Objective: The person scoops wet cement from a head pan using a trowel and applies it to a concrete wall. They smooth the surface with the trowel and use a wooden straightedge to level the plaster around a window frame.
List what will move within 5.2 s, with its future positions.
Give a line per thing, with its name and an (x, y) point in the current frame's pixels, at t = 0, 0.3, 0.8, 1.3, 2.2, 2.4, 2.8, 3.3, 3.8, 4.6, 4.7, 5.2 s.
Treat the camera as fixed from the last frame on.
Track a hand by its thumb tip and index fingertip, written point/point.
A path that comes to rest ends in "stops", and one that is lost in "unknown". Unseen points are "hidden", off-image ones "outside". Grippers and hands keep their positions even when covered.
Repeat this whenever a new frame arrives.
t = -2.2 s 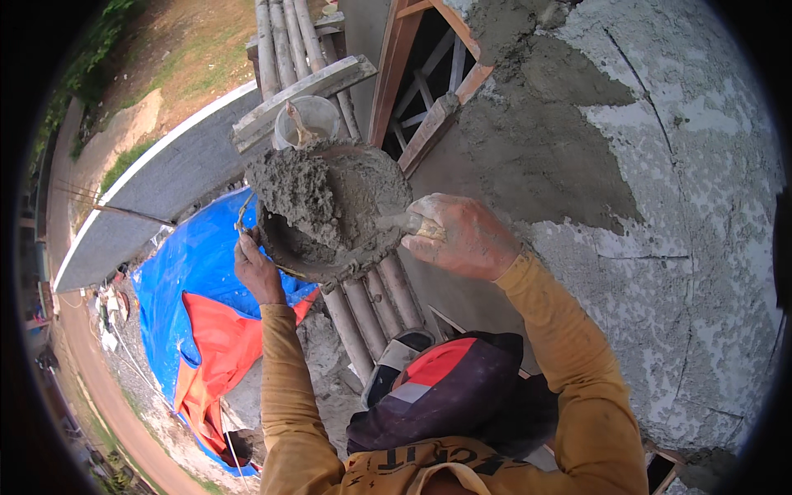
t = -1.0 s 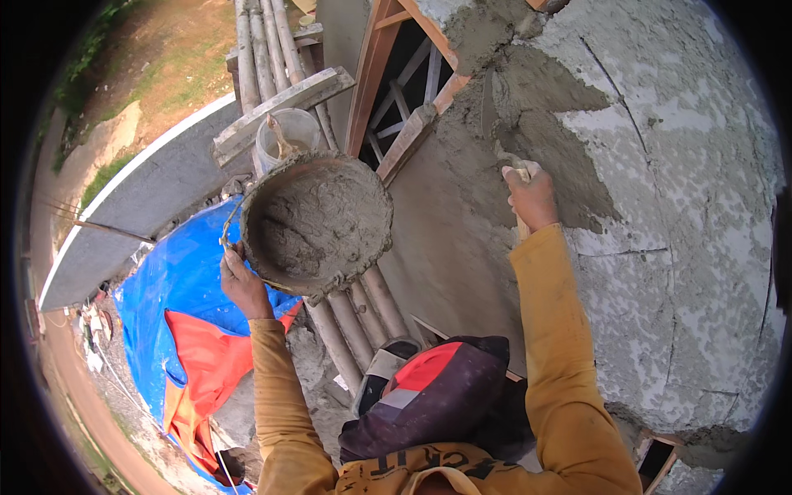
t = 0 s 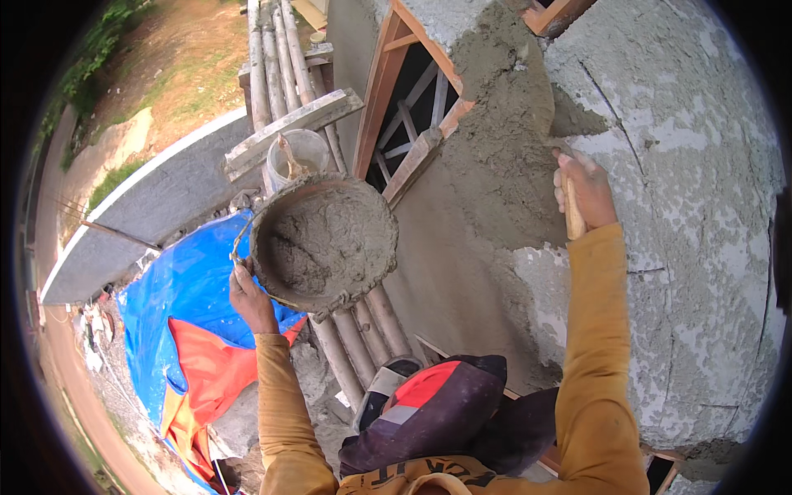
round bucket of wet cement: (323, 244) (319, 244) (316, 245) (316, 245) (318, 245) (318, 244) (317, 246) (307, 241) (312, 243) (315, 247) (317, 245) (313, 231)
pointed trowel with wooden handle: (541, 105) (449, 184) (314, 267) (369, 264) (374, 215) (339, 241) (336, 250) (419, 348) (588, 314) (318, 266) (329, 250) (417, 382)
left hand: (236, 265)/(241, 256) (232, 269)/(239, 260) (234, 268)/(241, 263) (223, 266)/(228, 257) (230, 264)/(237, 258) (234, 264)/(240, 259) (231, 267)/(238, 261) (216, 263)/(221, 256) (221, 265)/(227, 256) (233, 268)/(240, 262) (232, 264)/(239, 256) (224, 262)/(227, 255)
right hand: (563, 163)/(556, 160) (506, 230)/(511, 206) (362, 273)/(364, 259) (441, 306)/(448, 286) (428, 231)/(434, 221) (372, 250)/(370, 244) (396, 272)/(401, 257) (495, 377)/(488, 355) (601, 368)/(605, 351) (375, 266)/(377, 255) (387, 267)/(389, 253) (517, 395)/(513, 363)

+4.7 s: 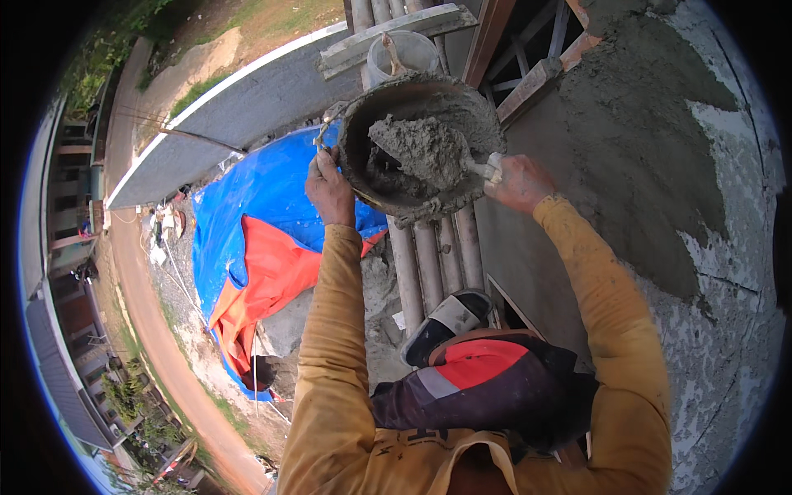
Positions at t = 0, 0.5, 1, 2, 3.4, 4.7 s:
round bucket of wet cement: (420, 146) (416, 135) (413, 143) (418, 147) (411, 142) (462, 196)
pointed trowel with wooden handle: (432, 153) (507, 314) (711, 355) (415, 167) (647, 283) (540, 178)
left hand: (320, 150)/(329, 145) (312, 150)/(317, 145) (311, 148)/(319, 144) (330, 160)/(334, 155) (319, 144)/(317, 143) (400, 178)/(392, 179)
right hand: (492, 185)/(497, 172) (598, 369)/(607, 330) (681, 420)/(688, 404) (477, 187)/(485, 172) (637, 352)/(642, 346) (569, 221)/(574, 215)

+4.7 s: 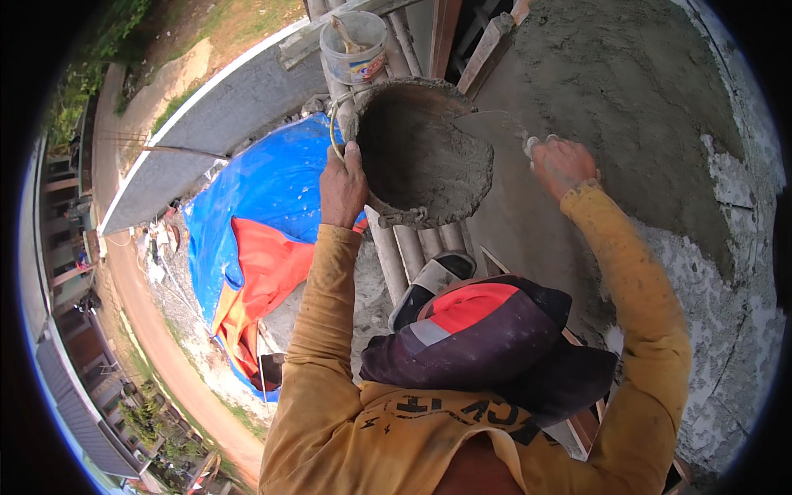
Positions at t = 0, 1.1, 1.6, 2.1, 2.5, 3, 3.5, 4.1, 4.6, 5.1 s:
round bucket of wet cement: (418, 153) (414, 162) (415, 163) (403, 156) (394, 154) (390, 156) (407, 159) (407, 158) (401, 150) (408, 158)
pointed trowel with wooden handle: (497, 127) (421, 189) (457, 154) (435, 166) (488, 113) hidden (461, 133) (436, 154) (738, 134) (507, 163)
left hand: (353, 144)/(349, 147) (337, 144)/(339, 154) (343, 147)/(344, 158) (317, 147)/(322, 156) (311, 144)/(317, 149) (308, 147)/(316, 156) (329, 148)/(332, 159) (320, 147)/(325, 154) (311, 138)/(321, 148) (325, 143)/(329, 154)
right hand: (535, 166)/(540, 160) (473, 219)/(483, 205) (493, 189)/(502, 177) (492, 211)/(502, 196) (594, 187)/(608, 144) unknown

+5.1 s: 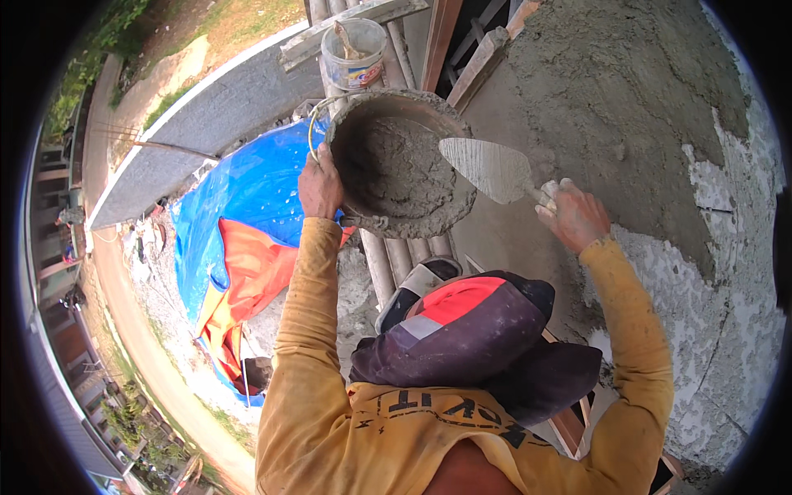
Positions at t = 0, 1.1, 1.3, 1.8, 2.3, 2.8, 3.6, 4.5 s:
round bucket of wet cement: (401, 163) (390, 126) (379, 153) (391, 157) (418, 168) (402, 159) (381, 158) (385, 156)
pointed trowel with wooden handle: (496, 171) (477, 277) (629, 238) (610, 238) (412, 192) (454, 135) hidden hidden
left hand: (322, 145)/(325, 157) (289, 158)/(292, 160) (299, 148)/(302, 151) (308, 142)/(313, 159) (348, 148)/(345, 161) (316, 142)/(321, 151) (303, 142)/(311, 151) (303, 141)/(303, 144)
right hand: (545, 208)/(555, 193) (598, 327)/(601, 283) (674, 340)/(665, 310) (621, 315)/(630, 297) (447, 211)/(452, 199) (521, 181)/(531, 167) unknown

